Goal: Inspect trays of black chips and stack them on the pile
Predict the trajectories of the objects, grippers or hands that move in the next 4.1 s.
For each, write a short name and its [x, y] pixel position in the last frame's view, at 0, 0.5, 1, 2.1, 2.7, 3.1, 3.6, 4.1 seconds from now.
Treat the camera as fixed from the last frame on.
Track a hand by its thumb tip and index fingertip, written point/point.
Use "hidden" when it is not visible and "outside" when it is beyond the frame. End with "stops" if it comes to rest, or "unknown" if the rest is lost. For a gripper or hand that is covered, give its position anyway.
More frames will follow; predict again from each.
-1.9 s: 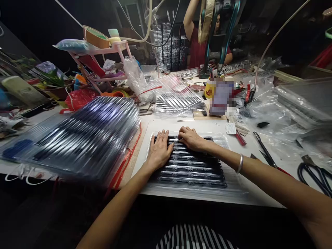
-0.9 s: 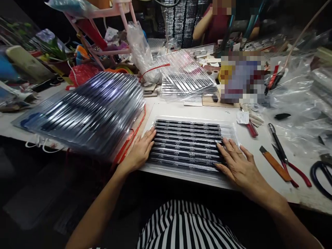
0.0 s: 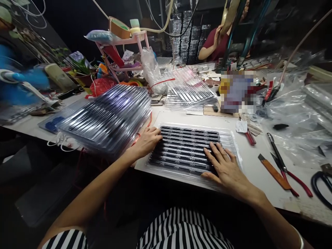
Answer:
clear ribbed plastic tray cover: [190, 150] [194, 151] [195, 150] [198, 148] [209, 126] [242, 75] [218, 80] [241, 80]
left hand: [160, 139]/[162, 142] [157, 140]/[159, 134] [156, 145]/[159, 138] [158, 145]/[160, 138] [140, 134]/[147, 133] [164, 134]/[167, 132] [204, 135]/[196, 133] [194, 125]/[187, 126]
right hand: [202, 172]/[204, 150] [228, 153]/[228, 143] [235, 151]/[234, 143] [233, 131]/[235, 123] [256, 131]/[252, 126] [263, 134]/[271, 127] [263, 133]/[264, 130] [267, 142]/[271, 134]

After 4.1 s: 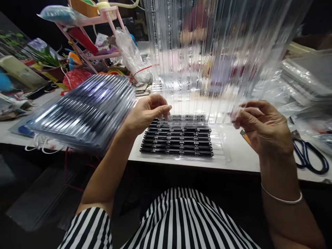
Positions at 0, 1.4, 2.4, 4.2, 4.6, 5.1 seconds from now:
clear ribbed plastic tray cover: [213, 52] [181, 133] [181, 133] [179, 136] stops
left hand: [173, 106]/[167, 108] [139, 137]/[141, 139] [167, 132]/[163, 118] [146, 120]/[145, 127] [166, 124]/[162, 114] [168, 124]/[168, 114]
right hand: [240, 114]/[244, 106] [222, 147]/[224, 130] [183, 136]/[182, 120] [207, 122]/[216, 133] [183, 129]/[182, 117] [182, 124]/[183, 113]

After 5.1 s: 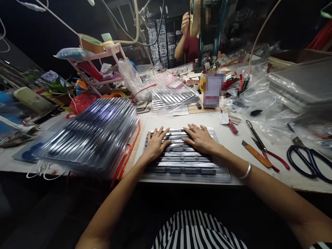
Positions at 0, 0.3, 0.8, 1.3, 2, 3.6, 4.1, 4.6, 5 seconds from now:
clear ribbed plastic tray cover: [184, 152] [184, 152] [181, 151] [182, 151] [182, 151] [180, 150] [173, 145] [174, 148] [181, 151]
left hand: [171, 140]/[169, 129] [171, 143]/[171, 137] [149, 142]/[149, 134] [165, 146]/[165, 137] [161, 144]/[157, 130] [151, 144]/[146, 139] unknown
right hand: [184, 139]/[184, 127] [195, 127]/[196, 128] [210, 134]/[210, 125] [205, 138]/[204, 128] [206, 138]/[204, 128] [208, 145]/[208, 133] [212, 150]/[211, 139] [214, 149]/[212, 139] [206, 151]/[206, 139]

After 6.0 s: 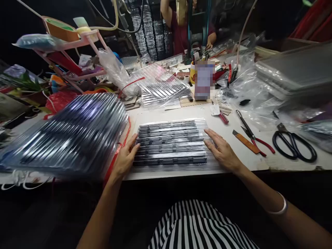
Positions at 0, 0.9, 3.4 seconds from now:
clear tray of black chips: [172, 145] [169, 144] [239, 189]
left hand: [138, 144]/[137, 133] [171, 139]/[165, 126] unknown
right hand: [206, 141]/[205, 130] [176, 152]/[175, 132] [310, 217]/[279, 202]

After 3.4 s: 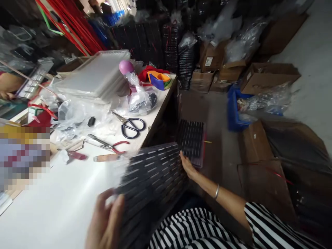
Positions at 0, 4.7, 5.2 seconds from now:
right hand: [181, 151]/[174, 157] [102, 204]/[119, 199] unknown

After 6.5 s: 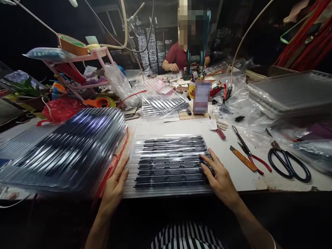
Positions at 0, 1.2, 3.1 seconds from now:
clear tray of black chips: [167, 164] [175, 160] [174, 175]
left hand: [129, 170]/[128, 156] [143, 169]/[136, 154] [119, 167]/[127, 153]
right hand: [203, 165]/[199, 154] [216, 166]/[211, 157] [220, 166]/[219, 157]

